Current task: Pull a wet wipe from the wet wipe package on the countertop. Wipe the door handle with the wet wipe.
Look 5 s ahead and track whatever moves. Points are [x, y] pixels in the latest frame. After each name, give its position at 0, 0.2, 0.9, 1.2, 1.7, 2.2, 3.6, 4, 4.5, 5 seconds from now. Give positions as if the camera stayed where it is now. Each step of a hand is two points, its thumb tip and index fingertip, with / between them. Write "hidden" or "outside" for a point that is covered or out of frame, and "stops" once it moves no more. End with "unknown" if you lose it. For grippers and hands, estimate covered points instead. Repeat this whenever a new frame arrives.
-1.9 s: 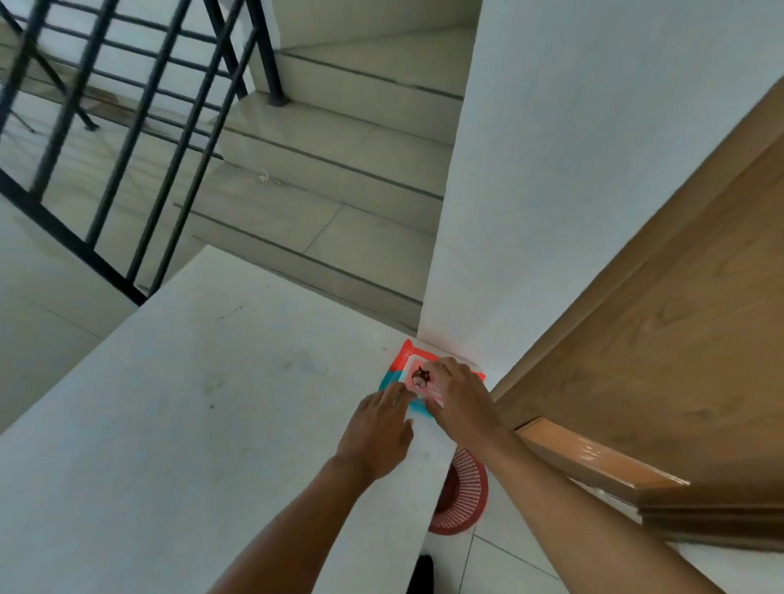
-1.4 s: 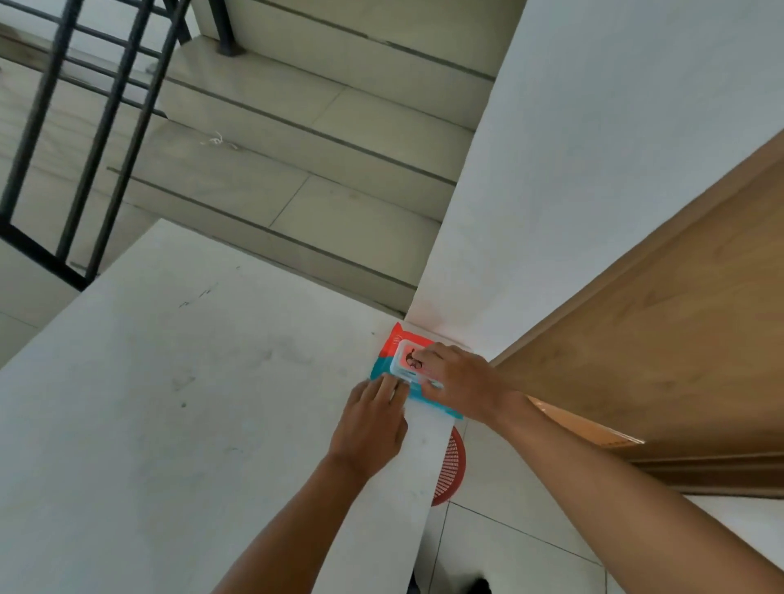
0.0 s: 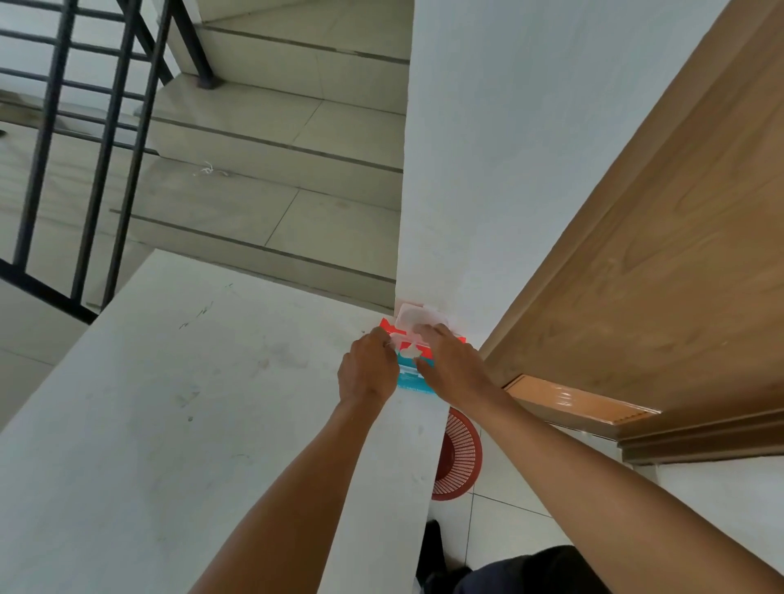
red and teal wet wipe package: [418, 356] [414, 358] [420, 361] [417, 359] [418, 359] [419, 359] [395, 339] [395, 339] [395, 339] hidden
white wet wipe: hidden hidden [441, 355] [450, 351] [465, 344] hidden [594, 346] [759, 368] outside outside
left hand: [394, 335]/[388, 341] [393, 336]/[388, 341] [399, 341]/[391, 341] [419, 373]/[404, 340] [411, 348]/[398, 332] [400, 353]/[400, 348] [587, 334]/[586, 339] [772, 327]/[750, 343] outside outside
right hand: [411, 360]/[412, 327] [408, 357]/[411, 340] [440, 327]/[451, 331] [423, 370]/[408, 348] [451, 348]/[455, 331] [450, 367]/[436, 357] [597, 339]/[594, 341] [781, 350]/[754, 367] outside outside

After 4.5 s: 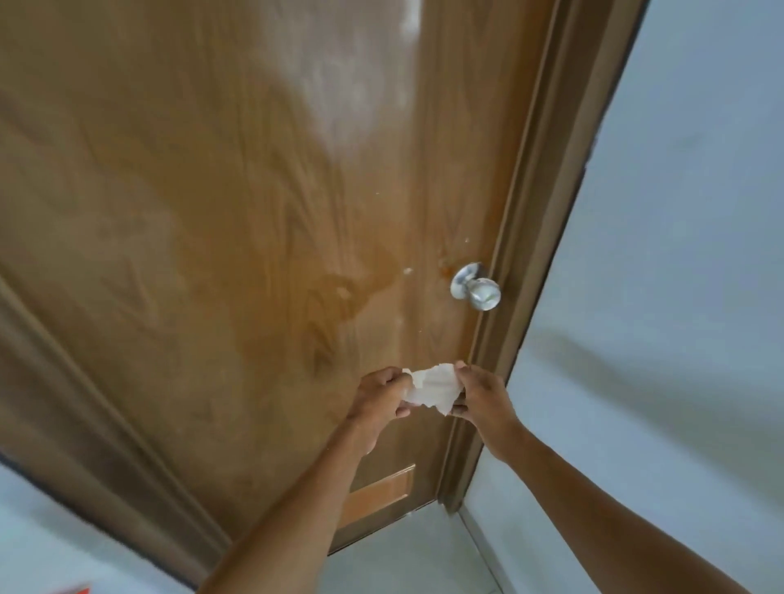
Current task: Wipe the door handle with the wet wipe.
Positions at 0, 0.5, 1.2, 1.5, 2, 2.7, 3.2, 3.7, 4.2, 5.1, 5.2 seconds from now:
white wet wipe: [432, 387] [500, 368] [495, 348] [496, 352] [498, 306] [487, 306] [487, 311] [488, 294] [482, 308] [486, 302] [486, 301]
left hand: [407, 380]/[418, 379] [476, 360]/[485, 361] [488, 340]/[488, 338] [486, 338]/[488, 337] [468, 295]/[471, 283] stops
right hand: [456, 361]/[441, 370] [503, 364]/[501, 353] [495, 341]/[490, 341] [495, 342]/[487, 343] [500, 304]/[503, 297] [494, 307]/[492, 298] [488, 311]/[488, 301] [497, 298]/[496, 291] [486, 305]/[492, 297] [489, 298]/[499, 297] [488, 296]/[499, 296]

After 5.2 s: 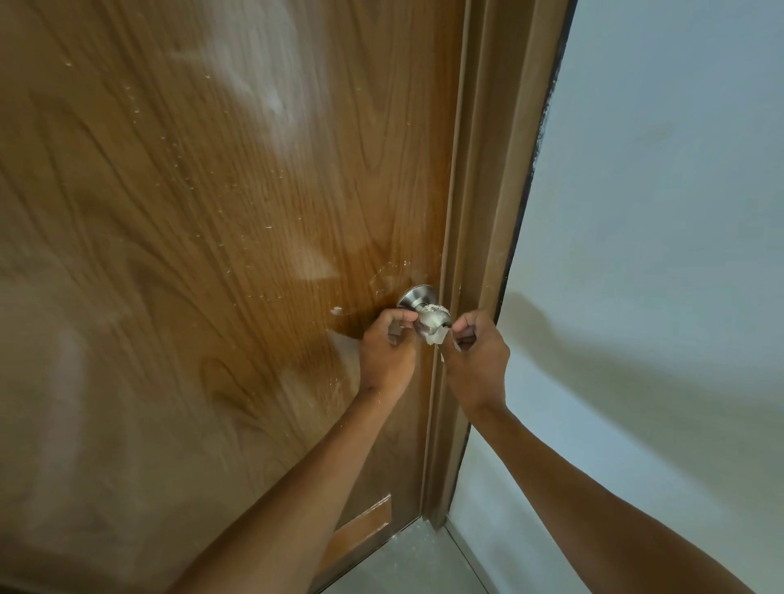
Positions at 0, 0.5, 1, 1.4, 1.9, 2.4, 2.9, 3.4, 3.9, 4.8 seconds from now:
white wet wipe: [436, 334] [431, 350] [411, 331] [426, 325] [429, 329] [428, 321] [430, 316] [432, 316] [441, 332] [435, 313]
left hand: [411, 322]/[416, 313] [410, 325]/[415, 316] [404, 329]/[401, 319] [428, 331]/[431, 319] [416, 322]/[413, 315] [416, 314]/[417, 304] [419, 305]/[420, 297] [420, 307]/[422, 297] [436, 325]/[432, 319] [444, 326]/[418, 292]
right hand: [438, 327]/[450, 326] [433, 343]/[441, 330] [443, 340]/[447, 318] [445, 341]/[445, 317] [444, 340]/[444, 316] [445, 322]/[446, 316] [445, 322]/[446, 317] [444, 320]/[444, 318] [441, 323]/[435, 307] [448, 300]/[439, 295]

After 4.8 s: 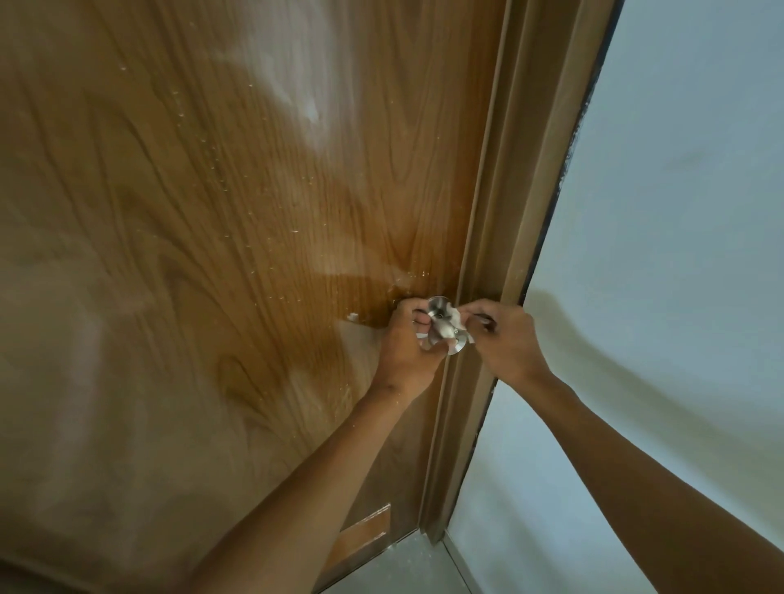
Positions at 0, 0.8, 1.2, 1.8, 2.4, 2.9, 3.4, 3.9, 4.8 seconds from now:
white wet wipe: [451, 326] [452, 325] [466, 343] [461, 334] [458, 338] [455, 340] [460, 375] [456, 344] [452, 314]
left hand: [459, 339]/[435, 304] [443, 336]/[439, 303] [430, 336]/[436, 307] [428, 331]/[434, 307] [422, 320]/[429, 302] [442, 338]/[440, 323] [462, 362]/[462, 353] [443, 326]/[447, 321] [428, 331]/[431, 321]
right hand: [464, 313]/[455, 308] [445, 351]/[447, 314] [480, 321]/[454, 325] [470, 320]/[446, 310] [445, 326]/[430, 308] [467, 343]/[466, 330] [473, 344]/[468, 337] [457, 329]/[452, 314] [462, 322]/[451, 310]

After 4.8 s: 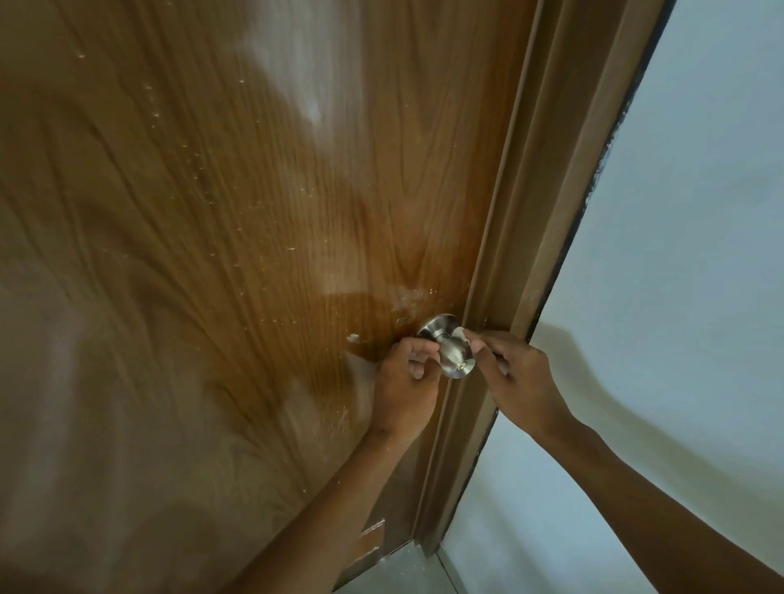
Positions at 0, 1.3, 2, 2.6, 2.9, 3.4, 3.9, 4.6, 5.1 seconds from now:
white wet wipe: [461, 336] hidden hidden [443, 350] [433, 358] [433, 372] [453, 396] [476, 420] [467, 370]
left hand: [434, 353]/[437, 342] [425, 350]/[424, 339] [429, 345]/[435, 329] [432, 348]/[439, 346] [424, 355]/[434, 351] [403, 338]/[423, 342] [447, 386]/[431, 366] [454, 392]/[450, 369] [440, 344]/[437, 333]
right hand: [471, 345]/[459, 330] [457, 326]/[452, 342] [452, 330]/[434, 320] [465, 332]/[451, 320] [462, 337]/[449, 324] [445, 365]/[447, 361] [463, 383]/[466, 361] [480, 398]/[470, 379] [487, 333]/[489, 326]

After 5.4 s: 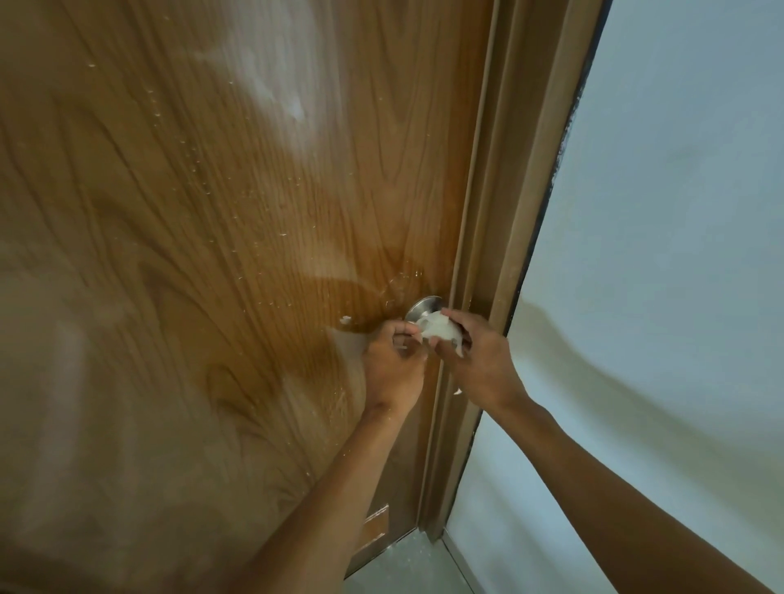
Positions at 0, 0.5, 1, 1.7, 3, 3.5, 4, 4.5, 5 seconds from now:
white wet wipe: [441, 329] [446, 343] [435, 340] [428, 349] [467, 352] [479, 348] [460, 341] [446, 359] [441, 313]
left hand: [428, 333]/[419, 325] [418, 335]/[432, 301] [404, 296]/[417, 263] [409, 290]/[417, 265] stops
right hand: [427, 334]/[439, 308] [444, 322]/[452, 309] [418, 336]/[431, 311] [448, 314]/[451, 320] [460, 362]/[458, 349] [473, 353]/[476, 319] [451, 314]/[452, 305] [469, 335]/[454, 325] [444, 320]/[435, 304]

